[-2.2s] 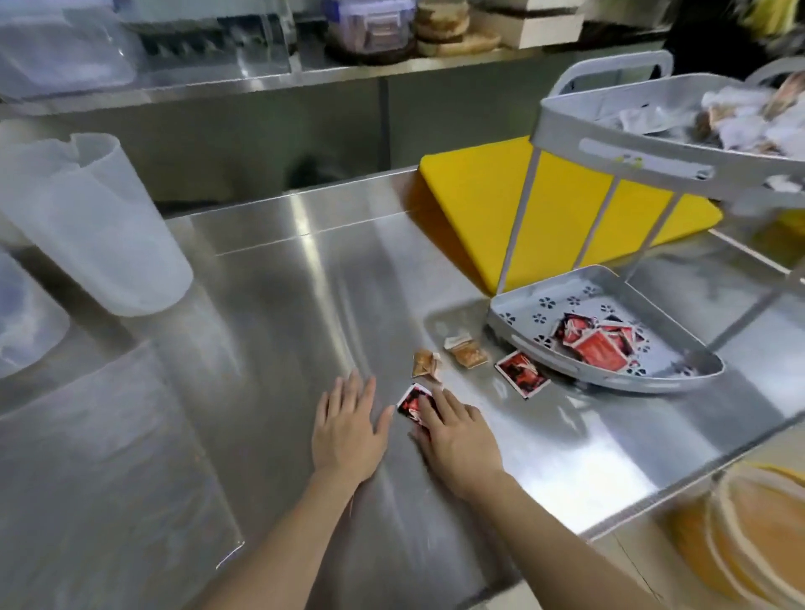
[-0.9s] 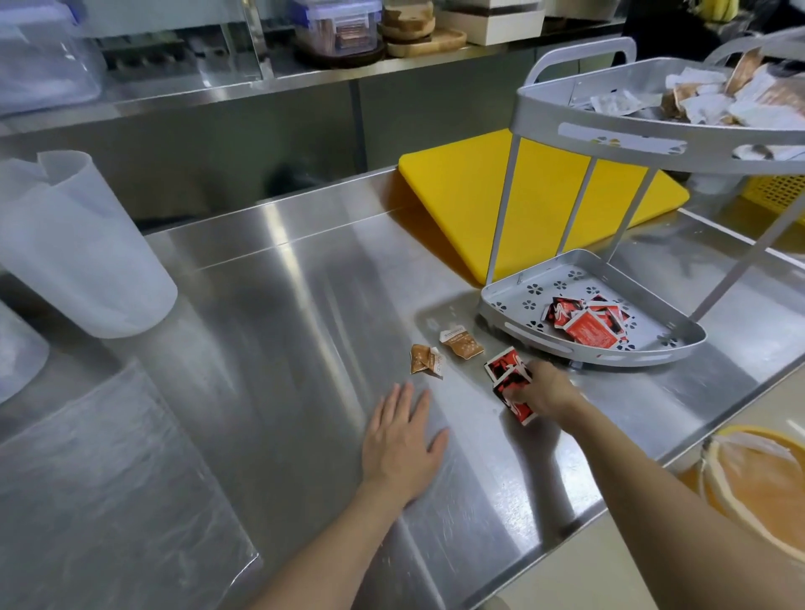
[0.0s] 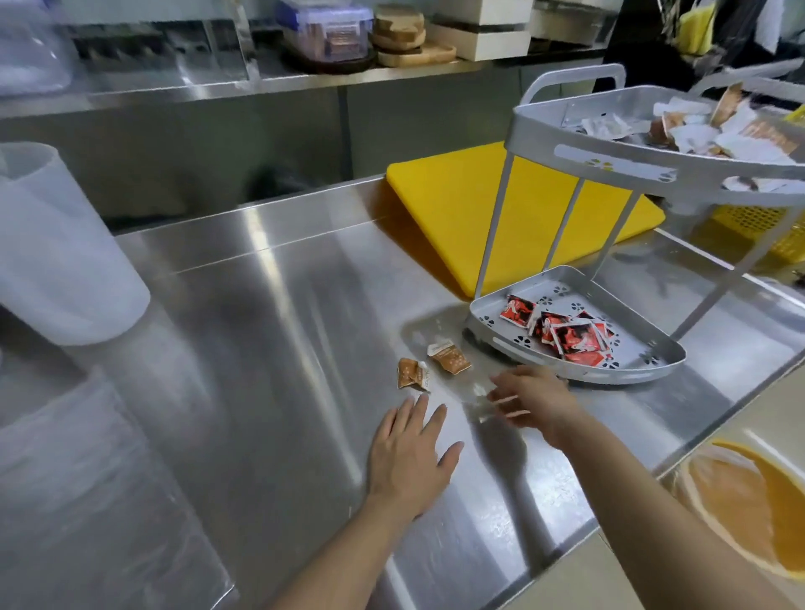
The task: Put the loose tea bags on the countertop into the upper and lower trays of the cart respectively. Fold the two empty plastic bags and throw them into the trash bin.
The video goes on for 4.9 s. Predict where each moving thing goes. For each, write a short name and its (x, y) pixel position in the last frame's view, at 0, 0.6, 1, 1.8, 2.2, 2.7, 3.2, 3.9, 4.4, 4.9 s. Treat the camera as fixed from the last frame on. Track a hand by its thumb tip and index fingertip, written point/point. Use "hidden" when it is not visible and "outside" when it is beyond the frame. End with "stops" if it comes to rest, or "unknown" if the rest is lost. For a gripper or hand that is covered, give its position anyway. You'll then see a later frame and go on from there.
brown and white tea bag: (449, 358) (447, 357) (424, 351) (484, 325) (747, 1) hidden hidden hidden hidden hidden
brown and white tea bag: (413, 374) (413, 374) (416, 373) (493, 355) (758, 33) hidden hidden hidden hidden hidden
clear plastic bags: (91, 509) (91, 509) (91, 509) (91, 509) (91, 509) (91, 509) outside outside (163, 527) (231, 505)
left hand: (456, 434)/(437, 416) (417, 439)/(400, 414) (416, 434)/(397, 410) (481, 409)/(456, 384) (483, 403)/(462, 363) (462, 409)/(455, 375) (121, 498)/(92, 476) outside (119, 546)/(119, 545) (163, 506)/(166, 512)
right hand: (492, 379)/(489, 386) (448, 365)/(459, 352) (413, 358)/(414, 357) (472, 344)/(482, 343) (732, 31)/(757, 25) (545, 77)/(545, 92) (216, 444)/(237, 415) (178, 496)/(186, 484) (300, 434)/(297, 434) (345, 423)/(343, 427)

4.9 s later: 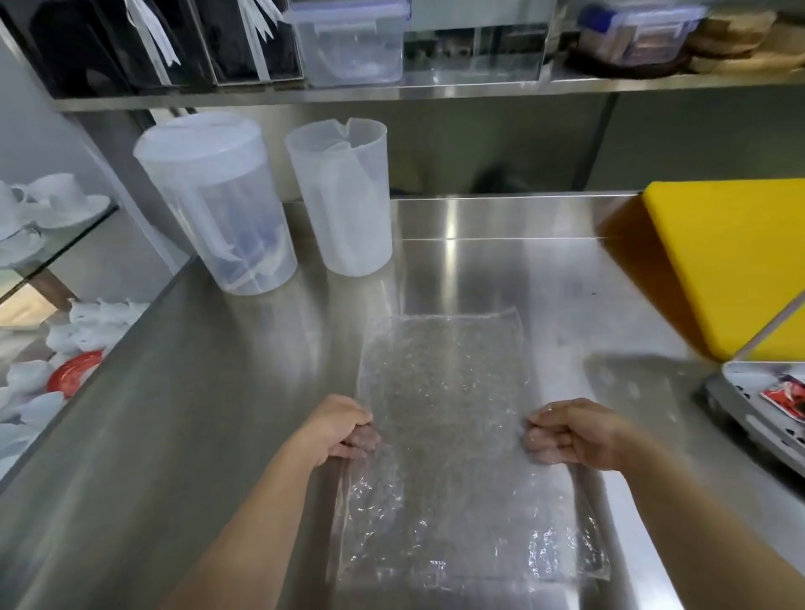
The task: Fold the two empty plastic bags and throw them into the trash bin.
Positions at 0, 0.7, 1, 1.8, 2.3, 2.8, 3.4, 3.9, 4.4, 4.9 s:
clear plastic bags: (453, 443) (474, 473) (468, 490) (439, 441) (416, 412) (447, 411) (459, 404) (483, 453) (493, 453) (444, 416)
left hand: (370, 417)/(372, 422) (360, 426)/(375, 424) (342, 436)/(365, 440) (352, 408)/(349, 378) (353, 295)/(362, 246) (349, 337)/(417, 363) (435, 390)/(418, 375) (405, 396)/(418, 401) (377, 389)/(403, 365) (430, 396)/(431, 381)
right hand: (529, 424)/(527, 426) (543, 421)/(529, 409) (547, 430)/(536, 415) (536, 404)/(546, 370) (473, 386)/(455, 356) (495, 390)/(513, 378) (520, 416)/(528, 395) (531, 405)/(544, 400) (523, 396)/(513, 349) (483, 356)/(502, 299)

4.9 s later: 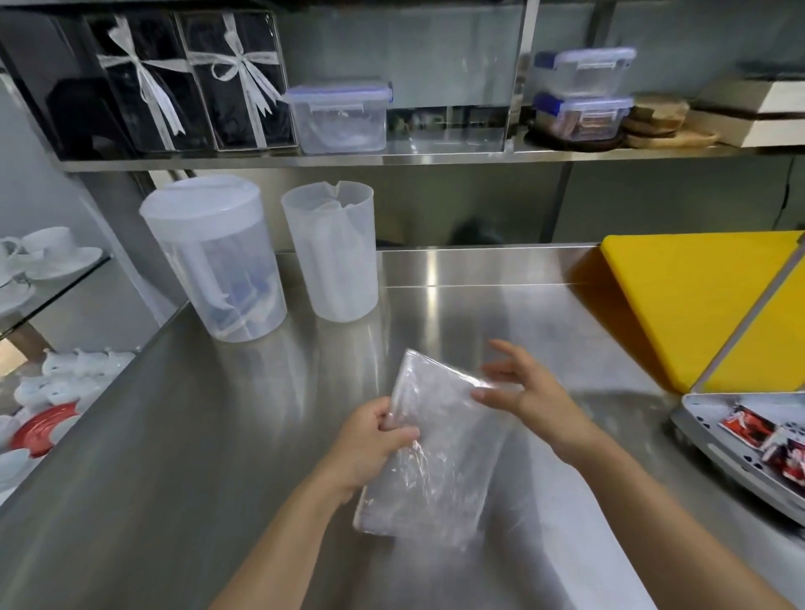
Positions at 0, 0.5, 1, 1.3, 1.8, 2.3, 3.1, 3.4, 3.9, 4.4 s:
clear plastic bags: (434, 450) (459, 438) (491, 475) (512, 490) (611, 552) outside outside outside outside outside
left hand: (419, 434)/(420, 419) (431, 426)/(424, 407) (430, 443)/(438, 437) (439, 432)/(455, 433) (569, 540)/(567, 520) outside outside outside outside outside
right hand: (467, 393)/(482, 340) (474, 436)/(478, 430) (505, 450)/(496, 436) (556, 475)/(542, 478) (669, 536)/(656, 492) outside outside outside outside outside

